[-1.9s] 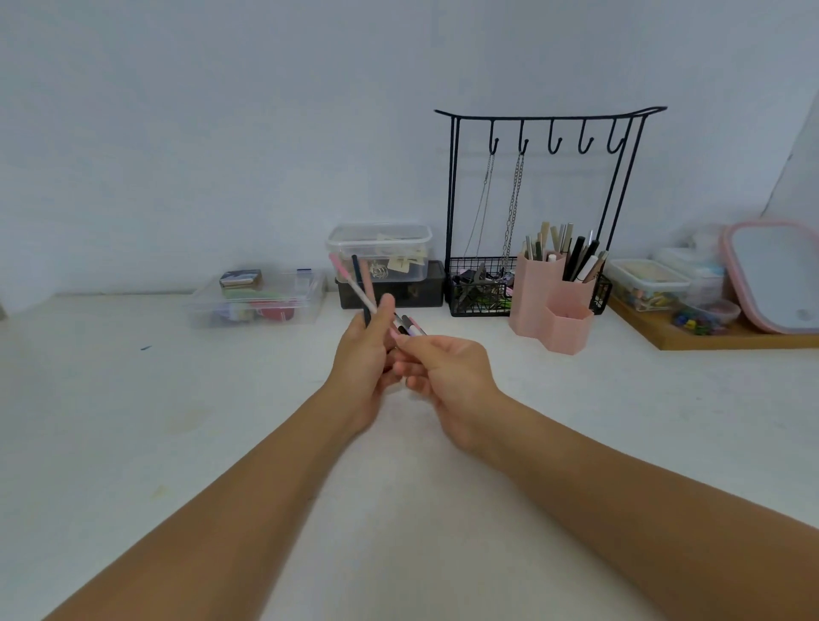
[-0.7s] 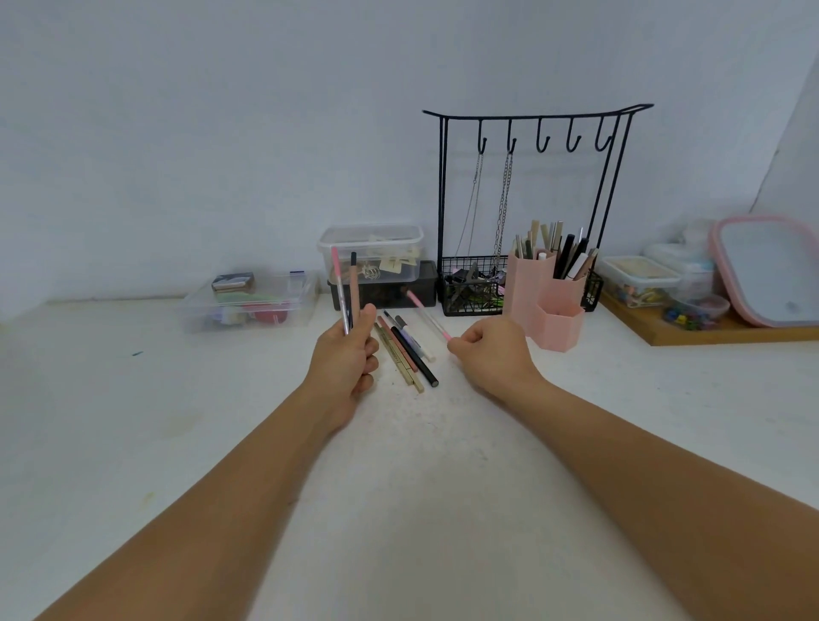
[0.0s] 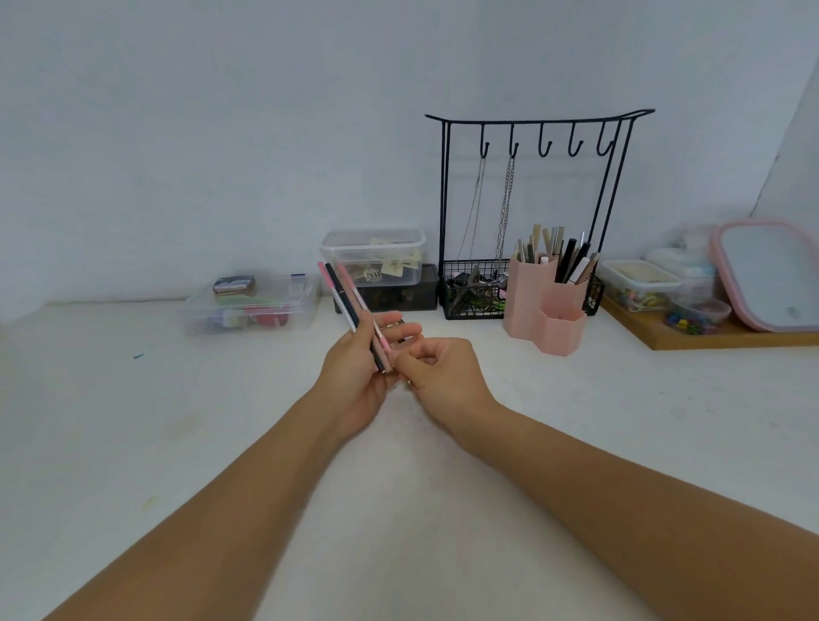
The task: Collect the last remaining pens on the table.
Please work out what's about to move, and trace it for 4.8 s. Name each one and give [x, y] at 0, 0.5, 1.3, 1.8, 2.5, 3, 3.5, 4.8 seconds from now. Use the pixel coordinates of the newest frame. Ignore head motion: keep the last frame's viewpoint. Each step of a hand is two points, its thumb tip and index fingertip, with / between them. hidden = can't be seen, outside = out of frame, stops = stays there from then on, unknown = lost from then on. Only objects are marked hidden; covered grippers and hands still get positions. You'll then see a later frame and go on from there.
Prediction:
bunch of assorted pens: [356, 315] [331, 289] [342, 299] [336, 299] [341, 300] [348, 296] [326, 304] [343, 299]
pink and white pen: [365, 311] [342, 285] hidden hidden hidden hidden hidden hidden
white marker with gray cap: [415, 339] [415, 339] [421, 325] [358, 296] hidden hidden hidden hidden
thin lavender pen: [407, 338] [407, 338] [407, 338] [407, 338] [407, 338] [425, 335] [416, 319] [351, 298]
left hand: [368, 314]/[402, 324] [353, 300]/[357, 331] [379, 313]/[364, 343] [382, 296]/[391, 327] [378, 314]/[370, 336] [382, 312]/[367, 334] [365, 299]/[365, 342] [379, 309]/[374, 344]
right hand: [396, 355]/[391, 365] [431, 335]/[429, 340] [446, 343]/[446, 355] [389, 342]/[388, 350] [436, 344]/[419, 338] [426, 352]/[437, 350] [451, 337]/[448, 353] [420, 361]/[432, 366]

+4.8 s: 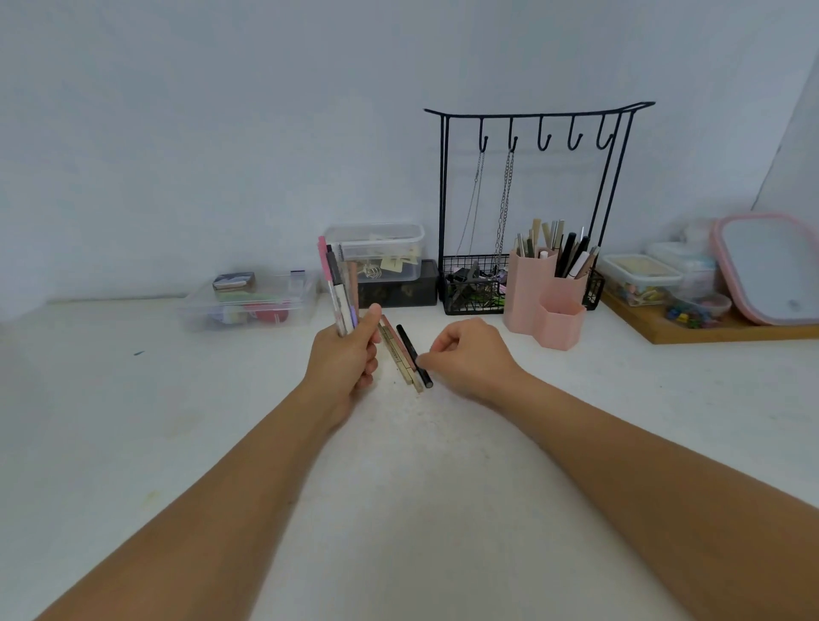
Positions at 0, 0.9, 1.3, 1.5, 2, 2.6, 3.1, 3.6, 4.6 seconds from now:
black pen: [415, 356] [420, 309] [371, 307] [349, 316] [349, 295] [354, 297] [342, 302] [348, 298] [367, 303]
gold pen: [395, 353] [395, 353] [395, 353] [395, 353] [394, 347] [368, 279] [329, 286] [340, 285] [357, 290]
gold pen: [403, 361] [403, 361] [403, 361] [403, 361] [403, 361] [403, 361] [403, 361] [400, 353] [362, 295]
left hand: [378, 305]/[373, 339] [377, 298]/[375, 330] [399, 318]/[396, 339] [375, 324]/[379, 337] [377, 307]/[360, 335] [396, 295]/[395, 320] [366, 317]/[370, 331] [378, 300]/[364, 337] [388, 323]/[380, 336]
right hand: [419, 357]/[431, 361] [424, 324]/[424, 343] [381, 348]/[376, 355] [393, 335]/[388, 342] [412, 365]/[423, 370] [400, 319]/[390, 332] [409, 326]/[420, 350] [418, 370]/[434, 377] [413, 318]/[410, 325]

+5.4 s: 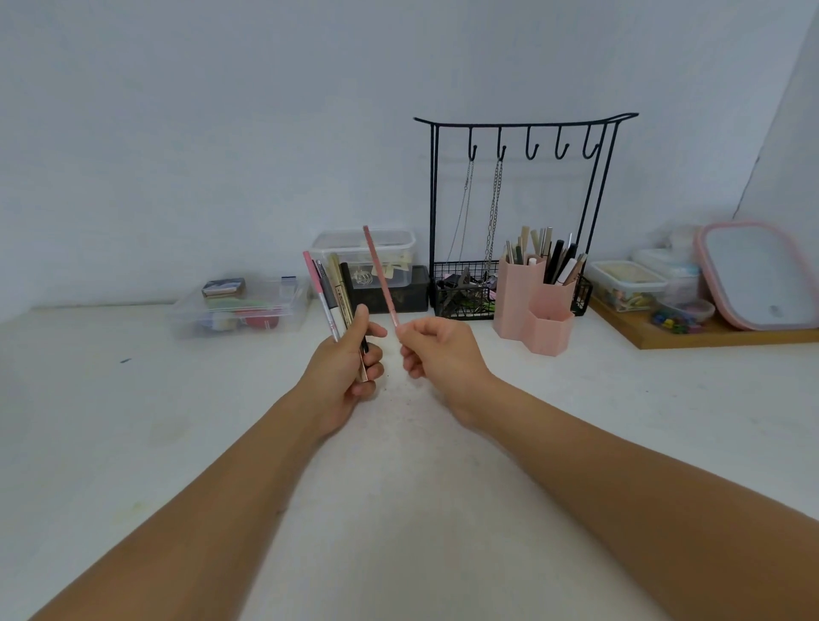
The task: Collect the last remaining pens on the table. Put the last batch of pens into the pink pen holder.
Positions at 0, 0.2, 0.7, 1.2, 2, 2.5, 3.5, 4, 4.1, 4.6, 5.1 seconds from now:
bunch of assorted pens: [339, 309] [339, 307] [343, 306] [422, 320] [511, 270] [484, 328] [469, 293] [464, 325] [465, 327] [475, 330] [478, 323]
pink pen holder: [534, 307] [534, 307] [534, 307] [534, 307] [542, 304] [501, 323] [425, 352] stops
dusty pink pencil: [381, 279] [360, 288] [352, 294] [442, 307] hidden hidden hidden hidden hidden hidden hidden
left hand: [368, 306]/[384, 336] [362, 298]/[384, 334] [390, 329]/[390, 348] [423, 361]/[432, 327] [419, 372]/[420, 360] [428, 355]/[408, 326] [449, 384]/[405, 307] [449, 385]/[408, 307] [449, 385]/[407, 309] [447, 382]/[405, 307] [440, 370]/[404, 304]
right hand: [400, 331]/[396, 342] [374, 350]/[372, 360] [378, 370]/[378, 373] [372, 332]/[370, 335] [495, 277]/[501, 304] [474, 342]/[476, 338] [439, 276]/[435, 311] [426, 307]/[462, 282] [427, 304]/[464, 282] [461, 281]/[500, 270] [415, 358]/[465, 300]

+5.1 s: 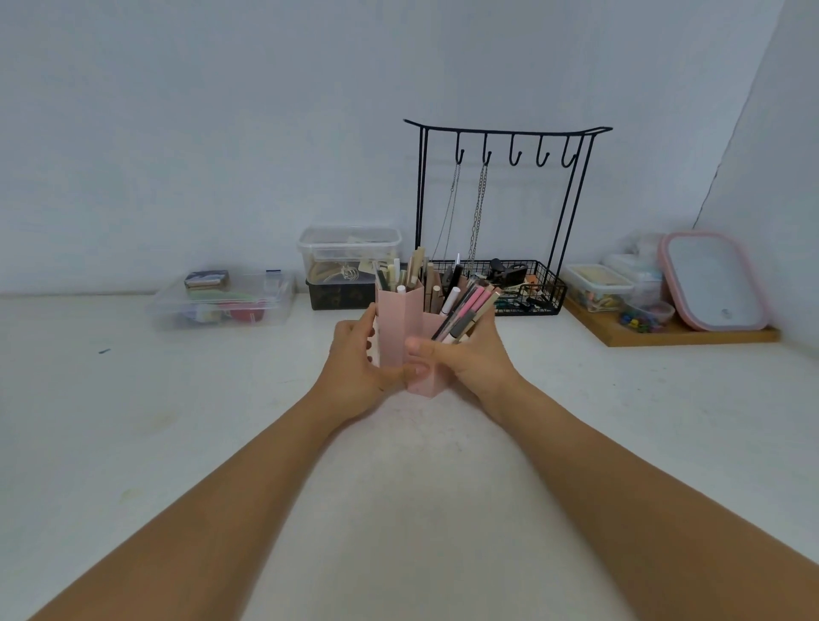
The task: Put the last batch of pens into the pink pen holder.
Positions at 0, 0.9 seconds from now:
bunch of assorted pens: [462, 319] [478, 297]
pink pen holder: [413, 342] [446, 307]
left hand: [426, 363]/[391, 300] [401, 347]/[388, 305]
right hand: [404, 351]/[450, 297] [430, 327]/[470, 308]

